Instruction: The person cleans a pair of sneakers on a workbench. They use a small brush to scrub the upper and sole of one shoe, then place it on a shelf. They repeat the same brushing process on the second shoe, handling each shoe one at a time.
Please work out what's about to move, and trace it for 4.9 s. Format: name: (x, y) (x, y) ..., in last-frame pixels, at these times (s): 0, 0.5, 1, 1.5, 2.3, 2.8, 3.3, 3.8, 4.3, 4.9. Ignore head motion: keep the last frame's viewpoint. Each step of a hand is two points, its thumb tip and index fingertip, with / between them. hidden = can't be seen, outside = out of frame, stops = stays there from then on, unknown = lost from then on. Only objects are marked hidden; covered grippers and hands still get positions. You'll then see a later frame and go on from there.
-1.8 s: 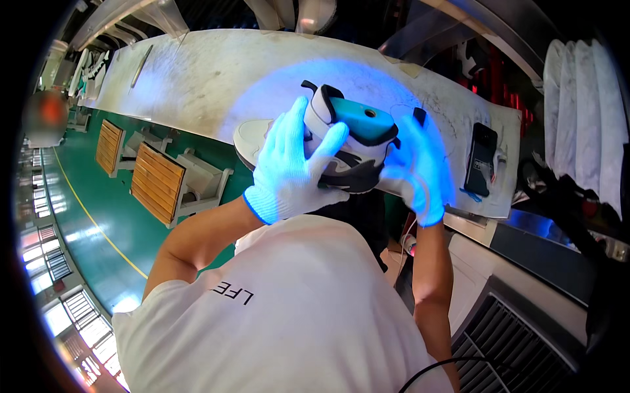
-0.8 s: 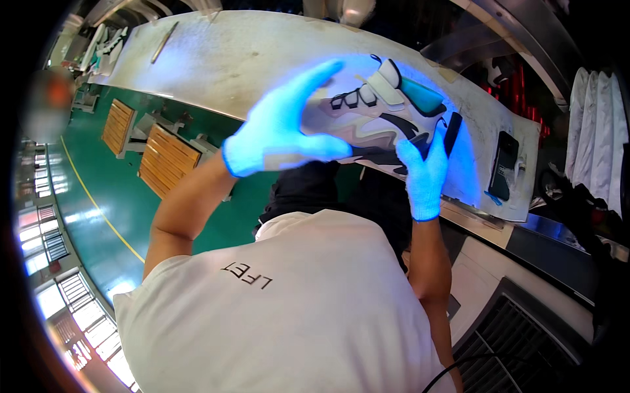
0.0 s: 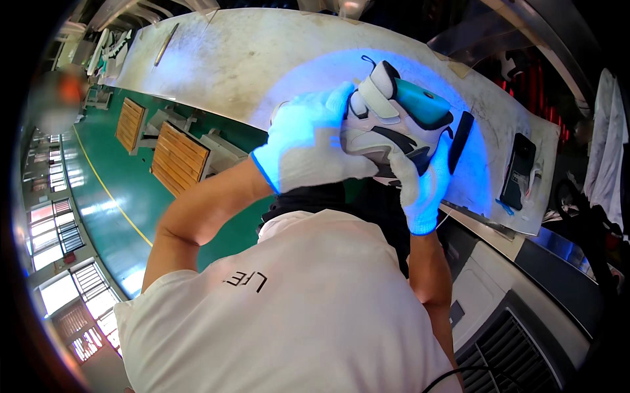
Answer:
grey and black sneaker on a teal last: (379, 128) (351, 152) (344, 151) (339, 156) (327, 142) (326, 147) (362, 146) (344, 141) (359, 101) (366, 98)
left hand: (362, 163)/(356, 92) (339, 171)/(343, 102) (345, 176)/(350, 124) (328, 190)/(362, 147) (234, 91)/(243, 84) (288, 130)/(281, 67) (340, 113)/(333, 54) (281, 106)/(304, 91) (303, 91)/(302, 83) (354, 129)/(340, 61)
right hand: (387, 156)/(422, 122) (365, 193)/(398, 150) (381, 187)/(384, 146) (371, 201)/(390, 174) (361, 207)/(408, 156) (382, 164)/(376, 146) (408, 150)/(399, 129) (380, 177)/(398, 122) (392, 100)/(397, 67) (405, 97)/(422, 79)

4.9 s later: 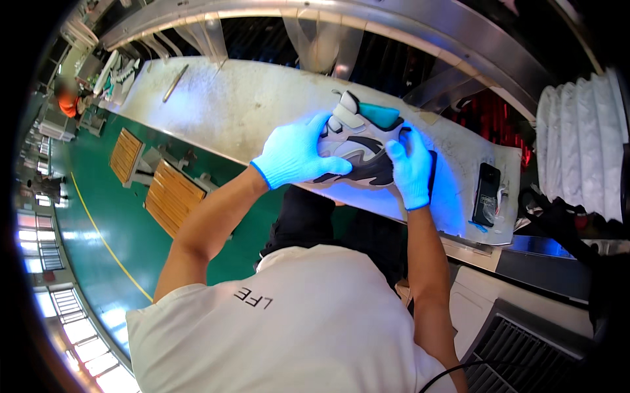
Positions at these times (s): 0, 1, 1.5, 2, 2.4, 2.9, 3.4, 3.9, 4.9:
grey and black sneaker on a teal last: (354, 145) (360, 127) (354, 143) (351, 153) (351, 143) (337, 166) hidden hidden hidden
black-handled knife: (432, 175) (398, 188) (436, 161) (414, 158) (420, 148) (436, 168) stops
left hand: (346, 170)/(333, 115) (334, 153)/(338, 103) (343, 176)/(360, 110) (348, 186)/(360, 137) (332, 174)/(352, 120) (305, 181)/(322, 145) (314, 155)/(301, 122) (311, 143)/(304, 125) outside
right hand: (385, 143)/(398, 127) (385, 164)/(387, 163) (463, 135)/(450, 130) (433, 134)/(432, 129) (411, 122)/(411, 126) (347, 204)/(357, 167) unknown

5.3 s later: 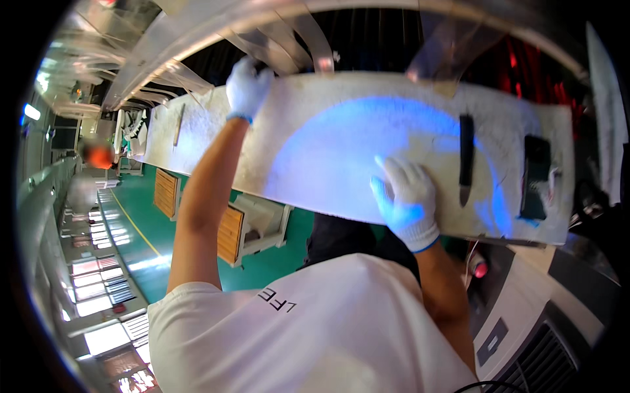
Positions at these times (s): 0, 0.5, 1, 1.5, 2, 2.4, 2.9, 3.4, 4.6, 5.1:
white laced sneaker upper on a teal last: hidden hidden hidden hidden hidden hidden (332, 142) (321, 136) (323, 161) (373, 229)
black sneaker sole with pinkish tread: hidden hidden hidden hidden hidden hidden hidden hidden (383, 183) (394, 305)
left hand: (270, 71)/(257, 60) (280, 38)/(274, 35) (286, 24)/(285, 16) (292, 14)/(311, 3) (423, 46)/(414, 19) (444, 37)/(430, 23) (247, 134)/(295, 134) (387, 209)/(383, 162) (308, 202)/(320, 196) (382, 256)/(360, 205)
right hand: (375, 182)/(380, 160) (370, 180)/(375, 157) (372, 174)/(377, 154) (368, 185)/(373, 161) (378, 178)/(382, 156) (370, 178)/(375, 156) (438, 145)/(452, 118) unknown

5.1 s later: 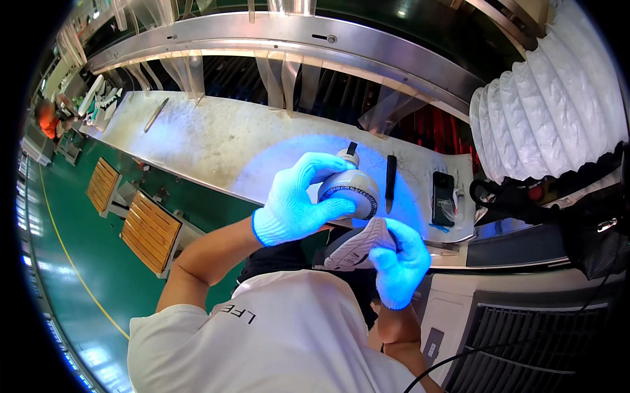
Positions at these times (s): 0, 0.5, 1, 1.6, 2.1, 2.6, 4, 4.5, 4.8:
white laced sneaker upper on a teal last: (346, 185) (345, 208) (334, 214) (336, 213) (329, 218) (331, 211) (324, 194) (321, 190) (323, 187)
black sneaker sole with pinkish tread: (356, 248) (351, 255) (332, 259) (334, 259) (330, 271) (320, 257) (310, 230) (311, 229) (313, 226)
left hand: (350, 204)/(341, 169) (329, 262)/(328, 240) (339, 273)/(315, 256) (339, 269)/(316, 245) (311, 271)/(325, 240) (315, 261)/(319, 227) (297, 234)/(305, 199) (293, 226)/(300, 193) (297, 220)/(300, 188)
right hand: (373, 249)/(383, 222) (354, 261)/(372, 240) (344, 262)/(357, 254) (338, 265)/(374, 242) (305, 274)/(341, 241) (292, 258)/(345, 216) (281, 233)/(327, 196) (292, 246)/(330, 215) (295, 238)/(336, 205)

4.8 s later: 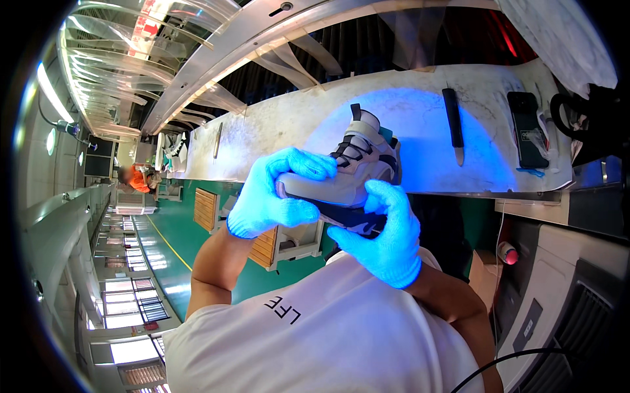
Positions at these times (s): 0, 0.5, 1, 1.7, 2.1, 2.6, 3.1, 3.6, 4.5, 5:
white laced sneaker upper on a teal last: (346, 167) (347, 169) (344, 162) (346, 157) (341, 150) (343, 149) (347, 170) (345, 167) (348, 159) (356, 201)
black sneaker sole with pinkish tread: (345, 215) (342, 214) (333, 205) (340, 197) (334, 185) (322, 185) (336, 200) (332, 198) (331, 193) (352, 231)
left hand: (315, 216)/(319, 177) (306, 222)/(318, 182) (318, 219)/(311, 181) (313, 207)/(305, 174) (306, 182)/(313, 142) (336, 180)/(320, 148) (309, 214)/(321, 167) (306, 210)/(323, 170) (358, 177)/(328, 156) (270, 197)/(323, 167)
right hand: (336, 228)/(367, 184) (333, 227)/(356, 185) (321, 216)/(339, 176) (334, 211)/(361, 166) (328, 201)/(352, 150) (318, 194)/(338, 147) (346, 217)/(367, 173) (344, 212)/(364, 165) (333, 202)/(351, 147) (384, 243)/(428, 183)

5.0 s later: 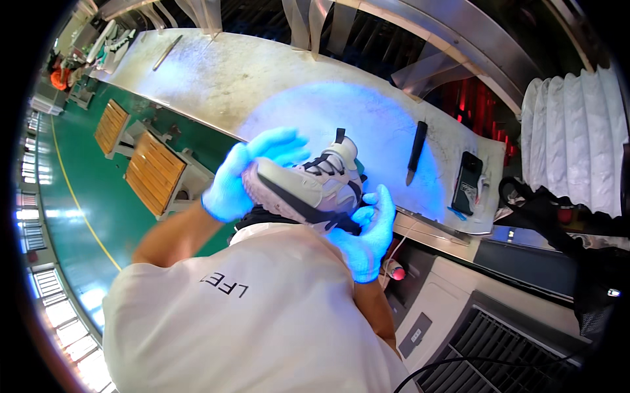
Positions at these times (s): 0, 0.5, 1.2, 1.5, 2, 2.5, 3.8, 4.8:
white laced sneaker upper on a teal last: (315, 180) (375, 158) (379, 204) (326, 200) (329, 197) (360, 212) (350, 202) (356, 203)
black sneaker sole with pinkish tread: (300, 208) (396, 189) (372, 241) (296, 231) (305, 223) (330, 232) (329, 256) (335, 236)
left hand: (238, 141)/(294, 133) (350, 228)/(345, 175) (340, 250)/(334, 225) (299, 258)/(298, 215) (287, 262)/(290, 251) (347, 293)/(371, 273) (335, 278)/(359, 253) (338, 256)/(331, 219)
right hand: (322, 229)/(376, 188) (371, 222)/(393, 202) (389, 265)/(433, 208) (284, 251)/(322, 201) (285, 265)/(328, 214) (330, 293)/(371, 255) (328, 300)/(372, 244) (333, 260)/(385, 219)

